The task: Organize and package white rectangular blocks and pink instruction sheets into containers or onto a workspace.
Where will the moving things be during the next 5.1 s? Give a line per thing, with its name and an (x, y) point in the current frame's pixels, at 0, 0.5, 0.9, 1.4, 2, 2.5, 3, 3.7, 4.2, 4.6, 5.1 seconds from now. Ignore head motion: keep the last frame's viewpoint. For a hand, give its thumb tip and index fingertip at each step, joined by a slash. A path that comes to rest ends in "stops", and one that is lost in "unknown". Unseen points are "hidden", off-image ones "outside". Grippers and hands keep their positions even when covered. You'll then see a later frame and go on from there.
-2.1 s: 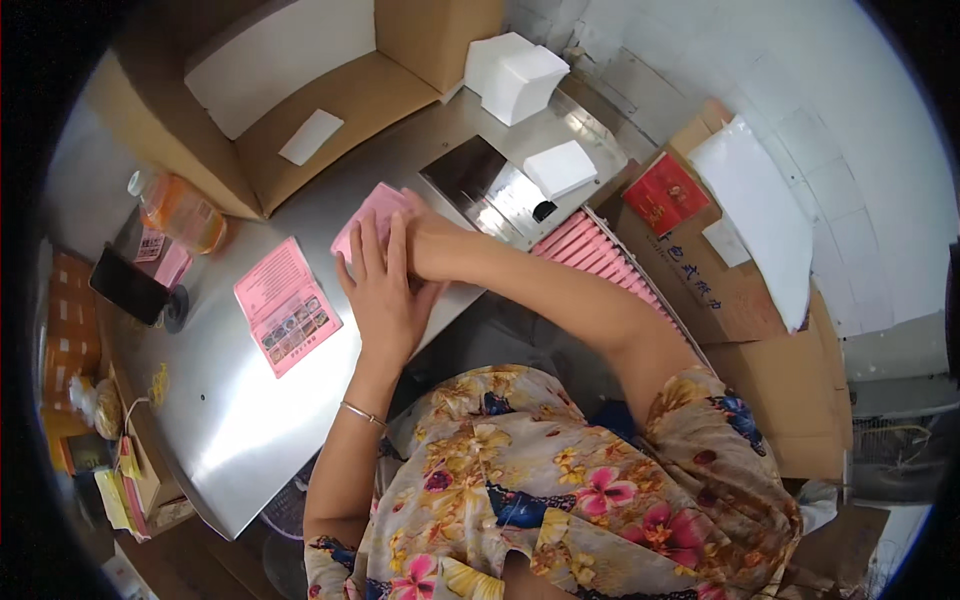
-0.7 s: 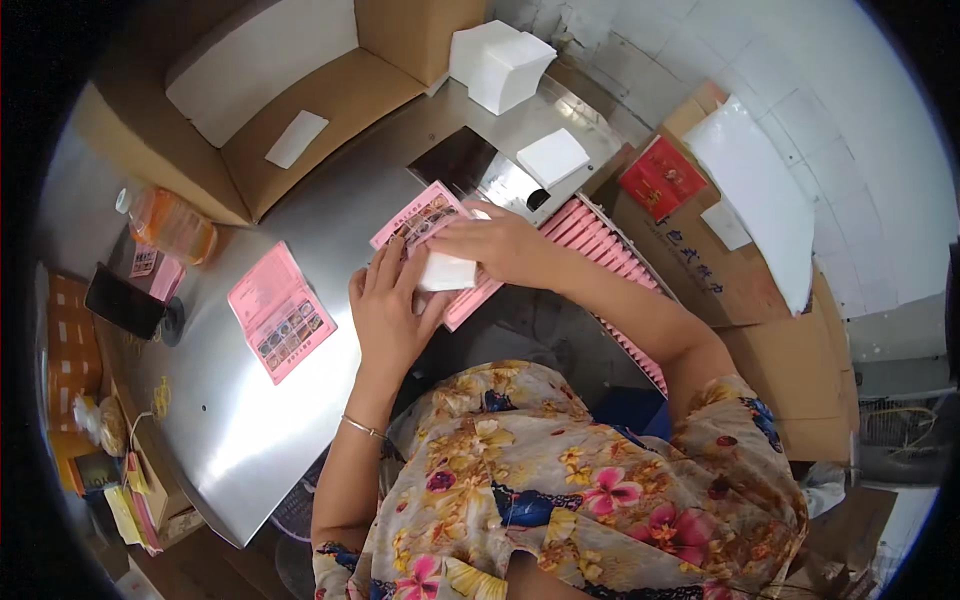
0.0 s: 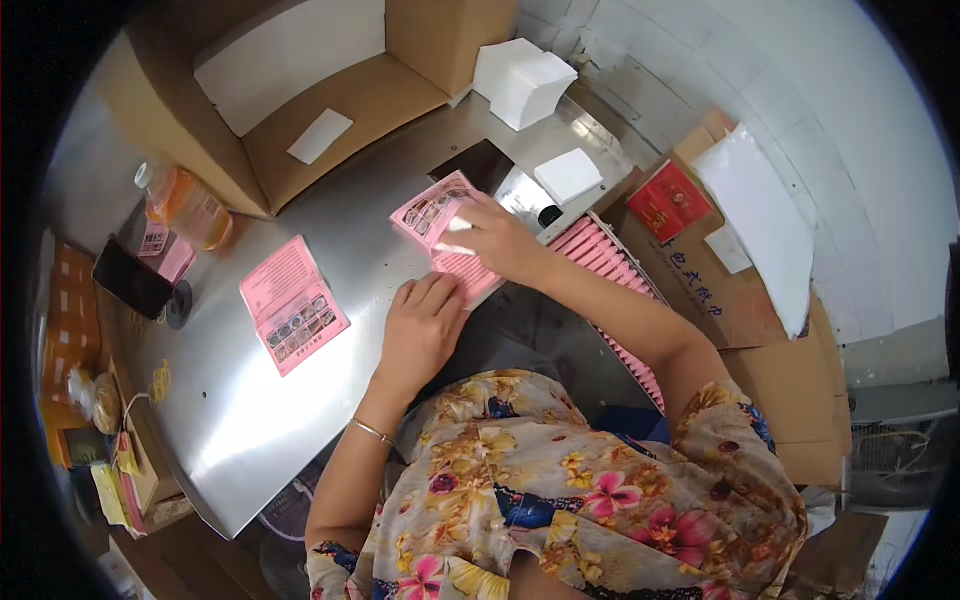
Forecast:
pink printed sleeve: (451, 237) (474, 213) (518, 216) hidden hidden hidden hidden hidden hidden hidden hidden
pink printed sleeve: (293, 304) (293, 304) (290, 298) (431, 295) (397, 233) hidden hidden hidden hidden hidden hidden
pink printed sleeve: hidden hidden hidden (312, 301) (312, 301) (414, 253) (375, 226) hidden hidden hidden hidden
pink printed sleeve: hidden hidden hidden hidden hidden (302, 298) (302, 298) (406, 290) (354, 268) stops
white tissue bundle: hidden hidden hidden hidden (564, 172) (499, 196) hidden hidden hidden hidden hidden
white tissue bundle: hidden hidden hidden hidden hidden (562, 172) (562, 172) (574, 195) (496, 266) (451, 235) (454, 239)
left hand: (462, 315)/(462, 293) (378, 316)/(364, 283) (288, 321)/(287, 320) (419, 316)/(420, 295) (448, 294)/(427, 236) (435, 304)/(405, 259) (439, 293)/(393, 235) (412, 294)/(409, 273) (459, 249)/(445, 216) (418, 232)/(423, 223) (427, 238)/(437, 242)
right hand: (460, 250)/(432, 244) (482, 221)/(469, 218) (549, 195)/(549, 174) (561, 183)/(559, 158) (427, 266)/(407, 250) (507, 210)/(484, 161) (407, 269)/(380, 252) (572, 240)/(548, 207) (471, 266)/(461, 198) (501, 151)/(489, 115) (521, 88)/(521, 81)

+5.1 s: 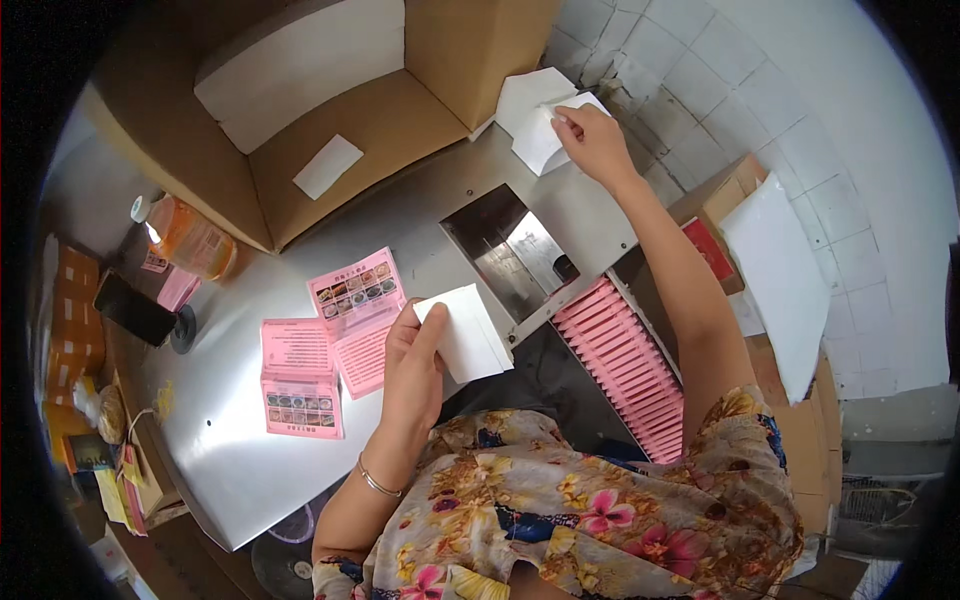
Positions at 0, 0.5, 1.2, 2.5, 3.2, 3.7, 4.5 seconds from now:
pink printed sleeve: (362, 319) (362, 319) (362, 319) (419, 350) (438, 311) (484, 257) (547, 274)
tall white tissue stack: (555, 138) (555, 138) (555, 138) (555, 138) (555, 138) (555, 138) (562, 171)
white tissue bundle: (465, 333) (472, 331) (459, 331) (483, 345) (457, 339) hidden hidden
left hand: (438, 300)/(448, 304) (448, 303)/(461, 308) (452, 324)/(466, 302) (407, 362)/(410, 351) (456, 363)/(438, 309) (442, 354)/(431, 322) (438, 363)/(433, 335)
right hand: (555, 123)/(555, 114) (564, 127)/(556, 106) (466, 310)/(466, 235) (490, 329)/(466, 300) (465, 330)/(444, 318) (498, 259)/(499, 254) (580, 180)/(557, 151)

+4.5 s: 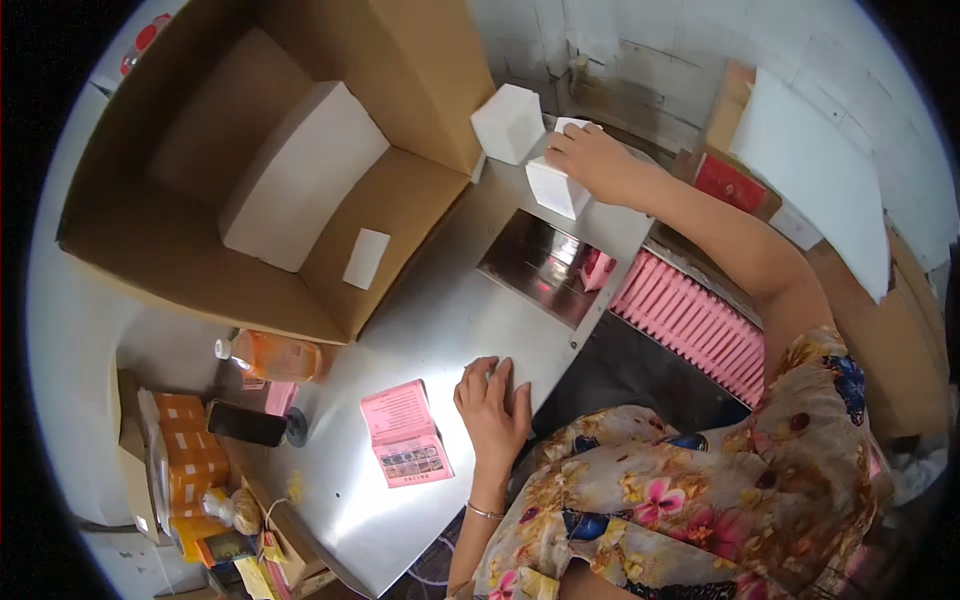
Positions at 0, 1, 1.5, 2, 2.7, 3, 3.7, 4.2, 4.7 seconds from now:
pink printed sleeve: (405, 433) (405, 433) (405, 433) (405, 433) (396, 417) (445, 384) (506, 351) (486, 339) hidden
pink printed sleeve: hidden hidden hidden hidden hidden (413, 445) (413, 445) (413, 445) (504, 374)
tall white tissue stack: (564, 172) (590, 186) stops
white tissue bundle: hidden (562, 222) (479, 391) (516, 354) (532, 361) (559, 309) (544, 371) (503, 345) hidden
left hand: (522, 386)/(508, 363) (530, 394)/(508, 359) (472, 405)/(436, 390) (464, 411)/(430, 380) (397, 444)/(391, 443) (451, 400)/(449, 395) (526, 393)/(496, 357) (517, 371)/(471, 337) (524, 361)/(514, 360)
right hand: (585, 172)/(552, 157) (582, 226)/(532, 188) (506, 395)/(485, 377) (516, 375)/(498, 359) (548, 359)/(511, 347) (554, 328)/(544, 305) (563, 366)/(520, 364) (532, 373)/(507, 366) (595, 210)/(582, 193)

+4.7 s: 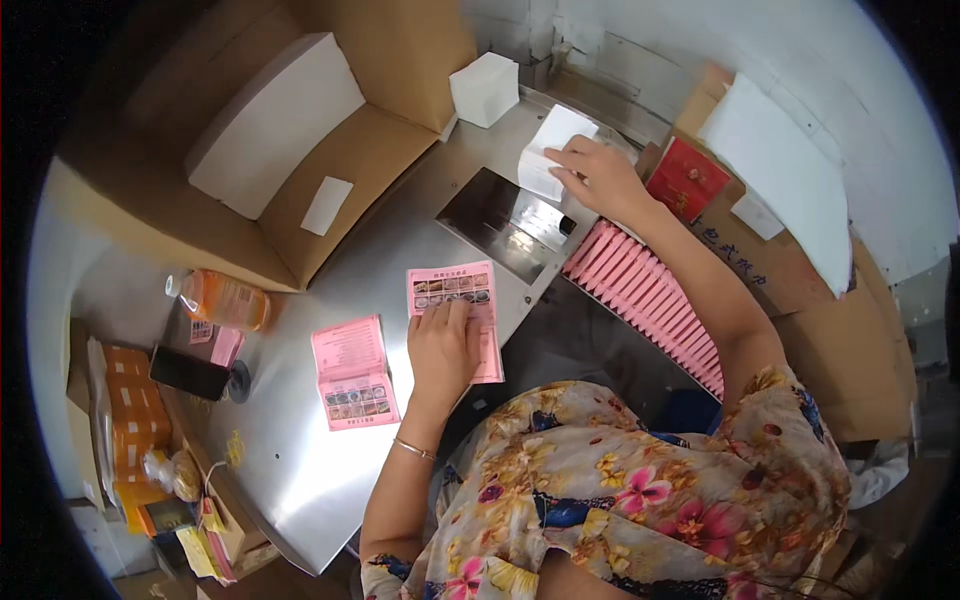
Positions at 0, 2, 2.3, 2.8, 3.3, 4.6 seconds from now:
pink printed sleeve: (454, 318) (529, 223) hidden hidden hidden hidden
pink printed sleeve: (354, 374) (331, 358) (429, 335) (432, 345) (431, 338) (423, 301)
white tissue bundle: hidden (550, 141) (561, 134) (562, 142) (559, 145) (434, 294)
left hand: (475, 319)/(464, 317) (333, 372)/(328, 369) (452, 349)/(450, 345) (426, 376)/(429, 361) (432, 377)/(413, 343) (457, 327)/(421, 292)
right hand: (557, 175)/(547, 159) (557, 156)/(544, 137) (556, 153)/(545, 140) (553, 167)/(543, 148) (557, 163)/(550, 153) (485, 269)/(461, 267)

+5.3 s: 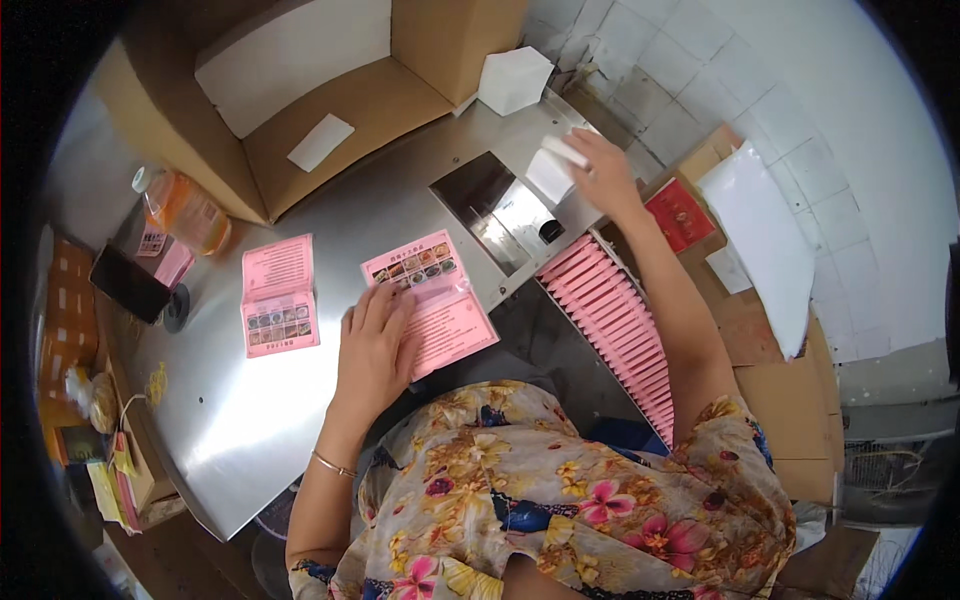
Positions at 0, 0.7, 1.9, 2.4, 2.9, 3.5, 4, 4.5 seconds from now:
pink printed sleeve: (429, 303) (434, 243) hidden hidden hidden hidden hidden hidden
pink printed sleeve: (281, 295) (281, 295) (415, 309) (428, 304) (394, 240) hidden hidden hidden
pink printed sleeve: hidden hidden (298, 316) (298, 316) (298, 316) (419, 273) (424, 283) (432, 244)
white tissue bundle: hidden hidden hidden hidden (572, 161) (572, 165) (526, 199) hidden
left hand: (421, 335)/(414, 307) (402, 300)/(394, 249) (405, 336)/(398, 303) (426, 340)/(413, 299) (448, 300)/(434, 237) (440, 286)/(432, 267) (422, 315)/(403, 274) (442, 305)/(442, 251)
right hand: (579, 158)/(567, 138) (442, 251)/(426, 237) (552, 182)/(551, 165) (579, 171)/(571, 140) (411, 276)/(384, 257) (558, 190)/(553, 170) (543, 210)/(519, 186) (443, 254)/(426, 244)

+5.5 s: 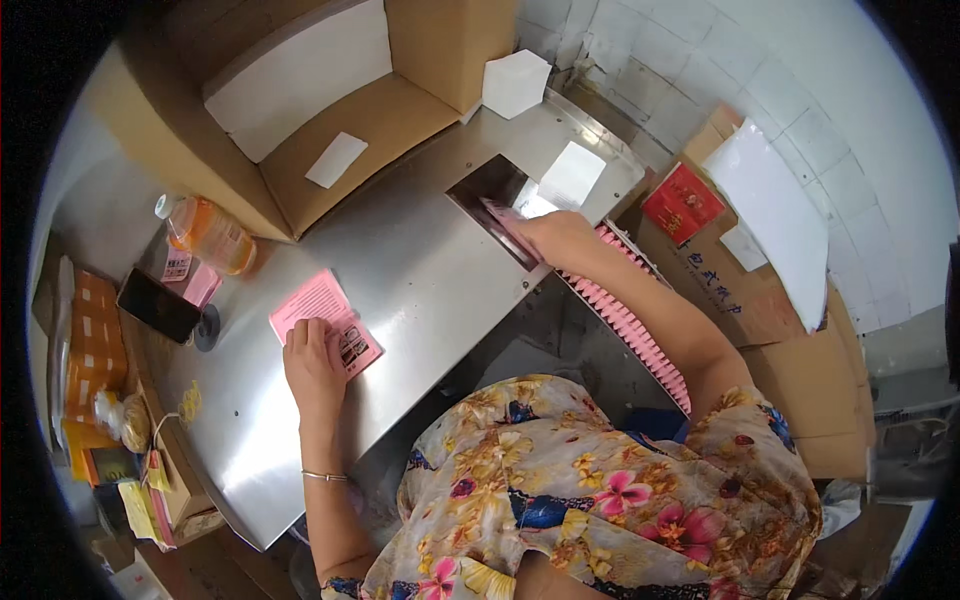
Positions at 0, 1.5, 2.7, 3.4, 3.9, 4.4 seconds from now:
pink printed sleeve: (326, 324) (450, 300) (444, 259) hidden hidden hidden
pink printed sleeve: hidden (328, 336) (328, 336) (452, 310) (450, 255) (508, 227)
pink printed sleeve: hidden hidden hidden (327, 338) (327, 338) (311, 321)
white tissue bundle: (574, 169) (575, 172) (459, 253) hidden hidden hidden
left hand: (328, 338)/(325, 327) (443, 333)/(440, 297) (459, 292)/(437, 253) (454, 331)/(453, 305) (485, 291)/(468, 240) (347, 350)/(346, 324)
right hand: (532, 239)/(518, 236) (567, 195)/(562, 175) (495, 260)/(468, 254) (584, 177)/(573, 155) (456, 266)/(433, 256) (538, 238)/(529, 229)

